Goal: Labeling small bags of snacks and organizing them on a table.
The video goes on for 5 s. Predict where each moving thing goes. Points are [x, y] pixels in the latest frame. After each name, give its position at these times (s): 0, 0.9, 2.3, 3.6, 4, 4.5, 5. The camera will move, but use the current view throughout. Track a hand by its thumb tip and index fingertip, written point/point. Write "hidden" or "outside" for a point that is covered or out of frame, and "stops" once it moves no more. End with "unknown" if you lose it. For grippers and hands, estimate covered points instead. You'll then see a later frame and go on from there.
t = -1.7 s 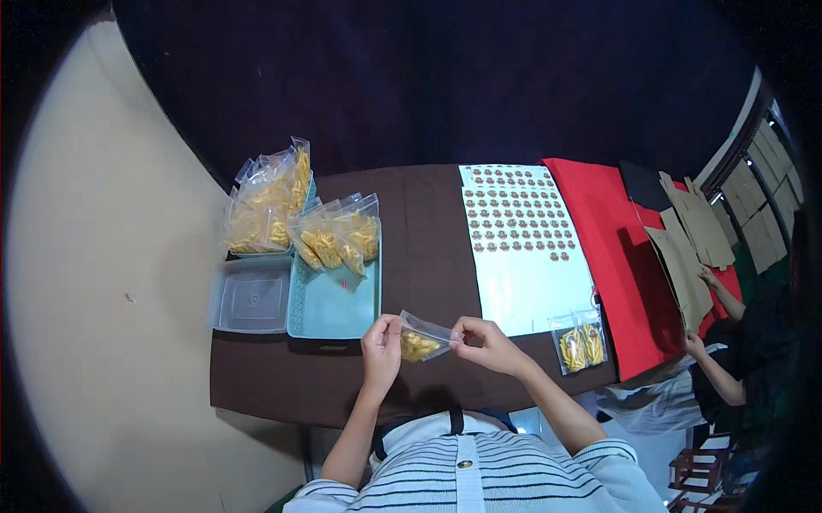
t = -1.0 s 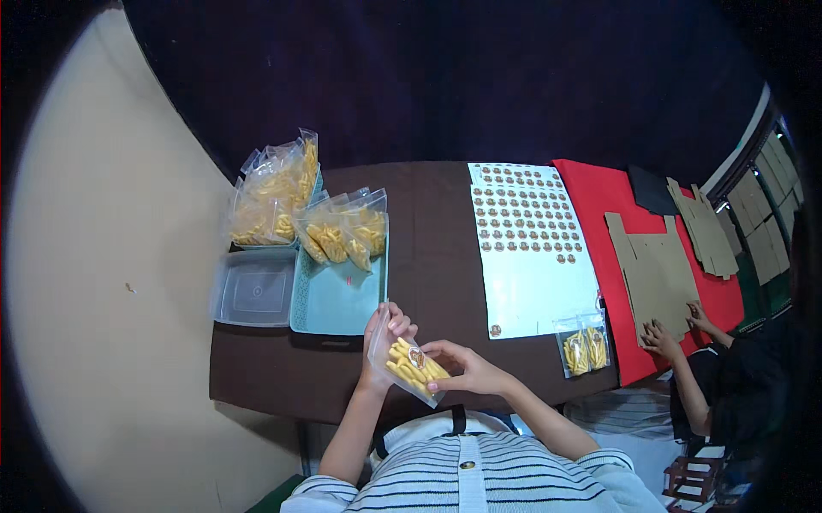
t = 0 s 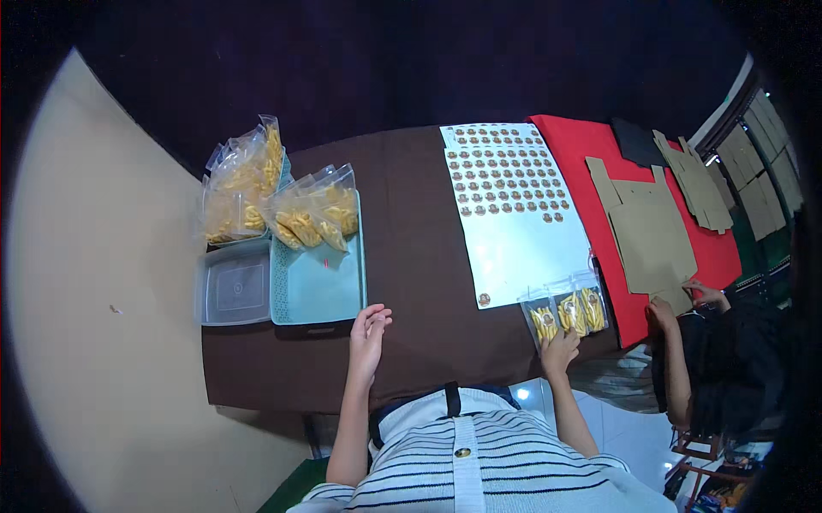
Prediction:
clear zip bag of yellow snacks: [329, 228] [329, 228] [415, 304] [397, 303] [406, 295] [408, 296] [413, 293]
left hand: [381, 315]/[383, 307] [382, 312]/[379, 302] [393, 321]/[384, 301] [404, 312]/[393, 298] [412, 304]/[403, 293] [414, 304]/[407, 294] [421, 302]/[413, 292]
right hand: [545, 340]/[561, 329] [541, 333]/[559, 316] [438, 345]/[437, 324] [536, 239]/[545, 224] [541, 241]/[550, 228] [532, 239]/[547, 220] [531, 238]/[545, 223]

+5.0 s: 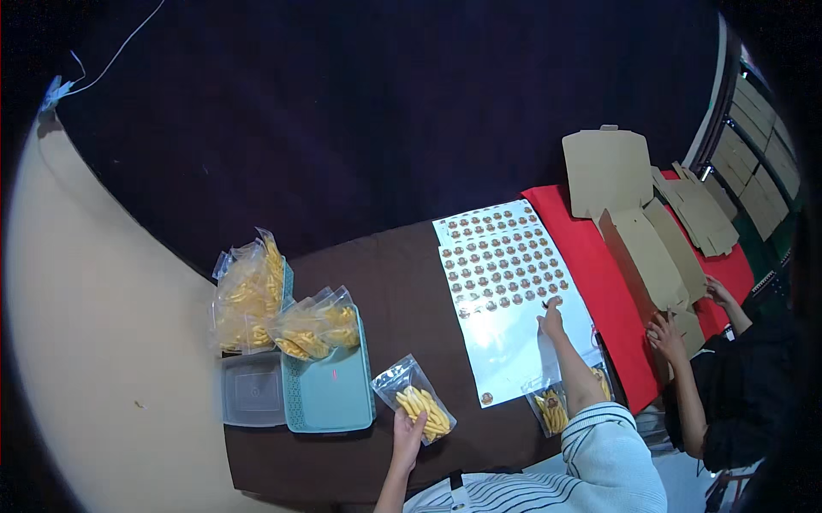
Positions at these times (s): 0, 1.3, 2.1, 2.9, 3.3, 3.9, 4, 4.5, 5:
clear zip bag of yellow snacks: [416, 401] [431, 406] [429, 409] [429, 411] [426, 409] [431, 409] stops
round logo sticker: [546, 303] [414, 457] [408, 459] [406, 457] [410, 450] [418, 448] stops
left hand: [423, 412]/[416, 401] [445, 426]/[420, 390] [438, 425]/[420, 394] [438, 425]/[422, 394] [423, 417]/[419, 398] stops
right hand: [535, 318]/[547, 300] [448, 412]/[450, 402] [443, 414]/[448, 403] [444, 408]/[454, 402] [439, 419]/[449, 388] [442, 416]/[448, 393] [443, 415]/[448, 393] [440, 417]/[446, 396] [447, 415]/[450, 398]

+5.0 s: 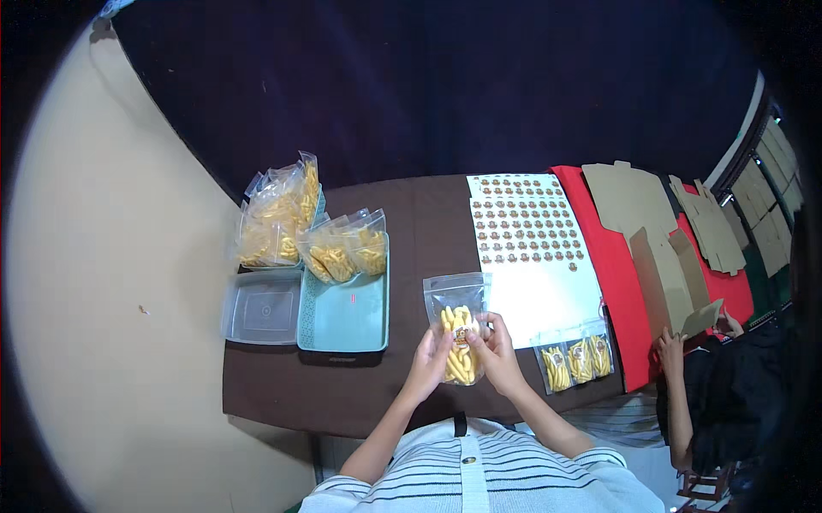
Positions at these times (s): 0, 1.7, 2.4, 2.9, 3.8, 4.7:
left hand: [448, 332]/[452, 321] [450, 337]/[455, 322] [451, 336]/[456, 324] [455, 336]/[458, 321] [461, 347]/[460, 329] [449, 344]/[456, 330]

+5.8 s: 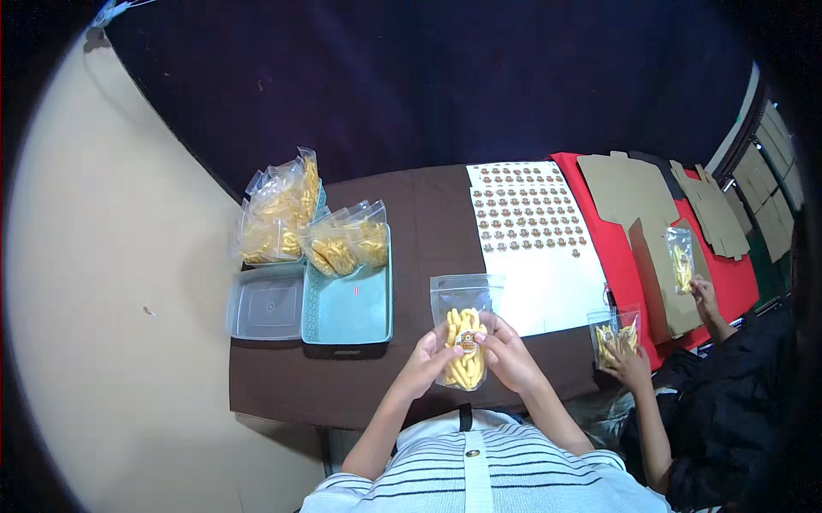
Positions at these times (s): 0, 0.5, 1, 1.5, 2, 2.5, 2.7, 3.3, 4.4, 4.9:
clear zip bag of yellow snacks: [464, 332] [462, 329] [462, 328] [461, 331] [461, 331] [462, 330] [462, 330] [455, 340] [435, 345] [428, 352]
round logo sticker: [466, 340] [465, 339] [463, 337] [464, 340] [464, 340] [465, 340] [465, 340] [454, 351] [430, 358] [424, 363]
left hand: [462, 345]/[463, 324] [456, 332]/[461, 319] [454, 330]/[462, 322] [454, 332]/[464, 328] [452, 341]/[460, 328] [453, 340]/[462, 327] [452, 341]/[458, 323] [426, 318]/[428, 313] [426, 326]/[421, 325] [416, 325]/[411, 327]
right hand: [477, 332]/[468, 317] [470, 333]/[467, 314] [474, 330]/[466, 315] [473, 337]/[466, 320] [475, 332]/[467, 315] [473, 332]/[468, 318] [477, 332]/[471, 318] [468, 346]/[464, 328] [457, 341]/[464, 336] [470, 349]/[476, 343]

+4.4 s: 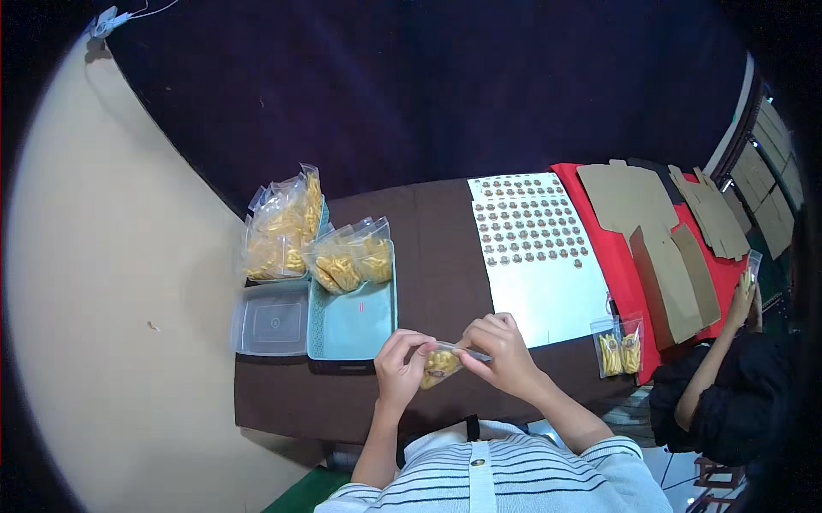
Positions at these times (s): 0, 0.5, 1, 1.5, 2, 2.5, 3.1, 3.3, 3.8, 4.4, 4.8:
clear zip bag of yellow snacks: [442, 360] [435, 366] [436, 371] [430, 365] [433, 360] [462, 340] [459, 362] [452, 369] [436, 356] [451, 365] [454, 369]
left hand: [432, 342]/[427, 340] [422, 341]/[417, 343] [434, 350]/[429, 348] [418, 343]/[412, 344] [417, 334]/[413, 333] [470, 360]/[460, 340] [447, 351]/[449, 347] [447, 351]/[445, 352] [417, 336]/[419, 342] [443, 347]/[442, 349] [448, 349]/[446, 352]
right hand: [463, 356]/[470, 350] [476, 363]/[482, 357] [449, 357]/[452, 349] [462, 357]/[466, 350] [473, 358]/[475, 352] [468, 348]/[476, 316] [462, 355]/[467, 345] [455, 360]/[462, 352] [461, 361]/[469, 357] stops

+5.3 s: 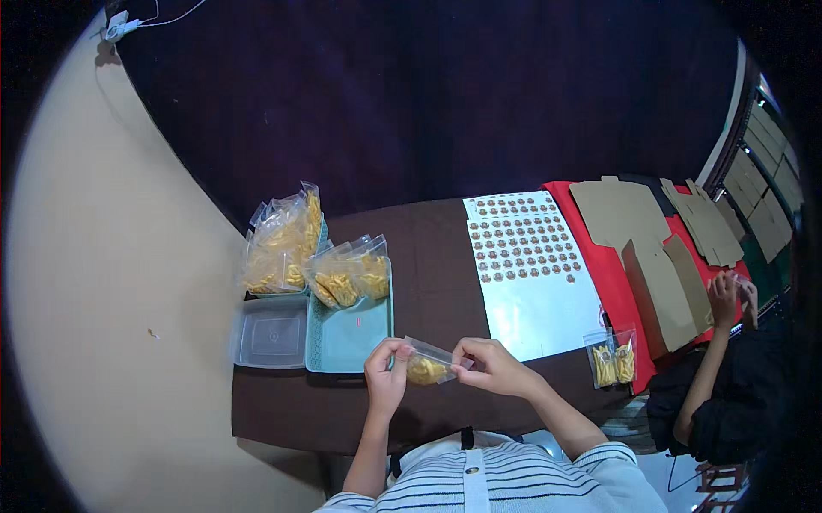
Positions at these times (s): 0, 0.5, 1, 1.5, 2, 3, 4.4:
clear zip bag of yellow snacks: [429, 364] [451, 358] [454, 334] [431, 333] [445, 325] [461, 326] [584, 367]
round logo sticker: hidden hidden hidden [434, 343] [446, 334] [464, 333] hidden
left hand: [407, 345]/[410, 352] [449, 363]/[413, 332] [454, 368]/[434, 333] [423, 358]/[428, 346] [446, 367]/[450, 356] [462, 373]/[460, 359] [374, 305]/[359, 287]
right hand: [456, 372]/[461, 368] [460, 356]/[465, 359] [471, 341]/[470, 339] [451, 374]/[451, 367] [463, 371]/[466, 361] [475, 370]/[476, 358] [592, 382]/[604, 393]

